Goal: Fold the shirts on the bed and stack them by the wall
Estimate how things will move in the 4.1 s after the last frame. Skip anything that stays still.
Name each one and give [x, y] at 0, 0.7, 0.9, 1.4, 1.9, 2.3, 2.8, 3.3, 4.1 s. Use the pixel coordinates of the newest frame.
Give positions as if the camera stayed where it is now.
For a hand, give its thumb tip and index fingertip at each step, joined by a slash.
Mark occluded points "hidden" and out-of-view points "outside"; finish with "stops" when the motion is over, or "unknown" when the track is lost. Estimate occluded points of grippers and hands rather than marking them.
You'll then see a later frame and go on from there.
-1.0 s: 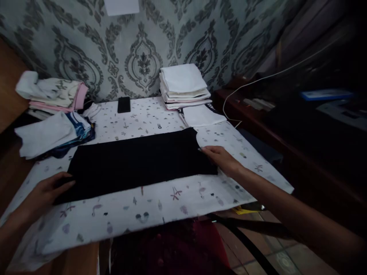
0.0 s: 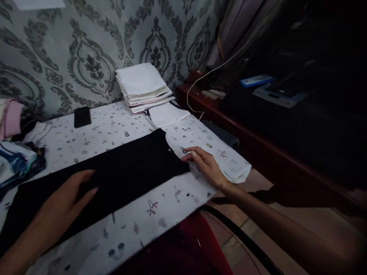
black shirt: [106, 183] [109, 179] [108, 179] [112, 182] [99, 187] [113, 179] [105, 183] [114, 179] [101, 185]
left hand: [105, 183]/[103, 169] [149, 144]/[148, 144] [149, 143]/[147, 143] [137, 137]/[139, 139] [142, 164]/[141, 162] [135, 161]/[136, 161] [61, 207]/[62, 191] [57, 202]/[51, 182] [25, 215]/[36, 194]
right hand: [190, 152]/[183, 151] [186, 163]/[180, 156] [185, 163]/[180, 157] [184, 163]/[178, 158] [154, 147]/[147, 142] [155, 147]/[147, 143] [124, 177]/[118, 173] [82, 188]/[83, 170] [25, 227]/[40, 197]

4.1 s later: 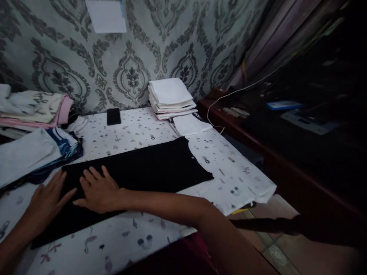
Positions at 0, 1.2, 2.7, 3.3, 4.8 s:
black shirt: [126, 180] [134, 178] [119, 182] [117, 181] [110, 181]
left hand: [65, 192]/[73, 176] [178, 141]/[178, 138] [128, 148]/[132, 146] [121, 156]/[120, 152] [149, 186]/[140, 157]
right hand: [71, 202]/[80, 178] [208, 173]/[211, 173] [139, 194]/[128, 189] [122, 201]/[112, 199] [148, 134]/[148, 136]

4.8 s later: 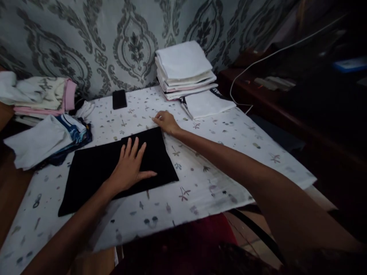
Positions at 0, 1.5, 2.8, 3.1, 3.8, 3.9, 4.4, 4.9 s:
black shirt: [118, 168] [117, 171] [94, 178] [81, 178] [87, 182] [87, 178] [91, 180] [97, 177]
left hand: [155, 174]/[146, 144] [169, 167]/[169, 149] [58, 154]/[91, 157] unknown
right hand: [154, 120]/[155, 122] [169, 159]/[166, 154] [75, 177]/[81, 154] [76, 209]/[70, 205] [74, 171]/[71, 169] [71, 168]/[68, 165] [70, 178]/[65, 168] [106, 134]/[105, 135]

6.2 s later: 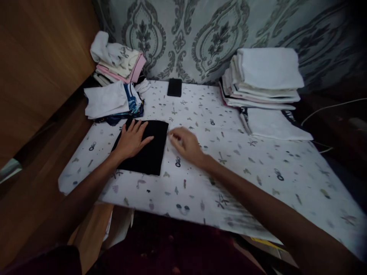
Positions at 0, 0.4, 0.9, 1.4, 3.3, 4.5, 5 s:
black shirt: [142, 146] [143, 148] [140, 152] [136, 150] [187, 156] [334, 116] [301, 119]
left hand: [152, 136]/[147, 122] [151, 136]/[146, 122] [151, 136]/[146, 122] [159, 165]/[166, 154] [149, 138]/[151, 131] [284, 122]/[279, 106] [278, 125]/[266, 114]
right hand: [170, 137]/[168, 138] [161, 192]/[149, 175] [168, 194]/[159, 189] [144, 128]/[146, 120] [219, 140]/[216, 147] unknown

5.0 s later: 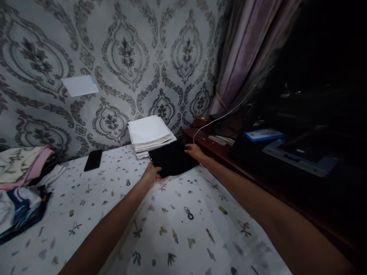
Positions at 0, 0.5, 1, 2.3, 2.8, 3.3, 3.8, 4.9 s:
black shirt: [173, 159] [171, 160] [168, 160] [163, 165] stops
white T-shirt with orange cartoon print: [6, 210] [6, 210] outside [94, 259] [90, 170] [105, 221] [107, 220] [110, 225]
left hand: [163, 169]/[158, 161] [155, 175]/[149, 169] [4, 227]/[9, 216] [56, 244]/[55, 244] outside outside [59, 209]/[75, 196] [80, 193]/[87, 191]
right hand: [185, 151]/[182, 149] [158, 161]/[158, 152] [160, 158]/[159, 157] [82, 258]/outside [127, 187]/[127, 179] [138, 240]/[141, 241] [127, 220]/[122, 222] [110, 184]/[107, 181]

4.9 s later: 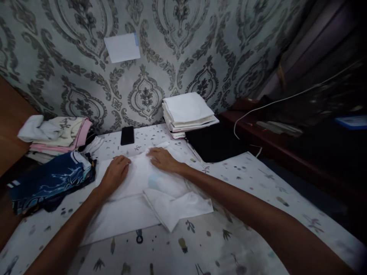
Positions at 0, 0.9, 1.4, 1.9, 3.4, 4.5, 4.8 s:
white T-shirt with orange cartoon print: [143, 195] [143, 189] [146, 218] [146, 236] [146, 216] [146, 232] [146, 234]
left hand: [127, 164]/[131, 164] [123, 203]/[124, 196] outside/[88, 271] [109, 263]/[115, 248] [113, 166]/[112, 158] [98, 194]/[103, 190] [97, 192]/[102, 188]
right hand: [152, 160]/[147, 157] [166, 237]/[155, 204] outside [189, 261]/[174, 247] [163, 145]/[165, 143] [189, 192]/[187, 193] [189, 191]/[185, 194]

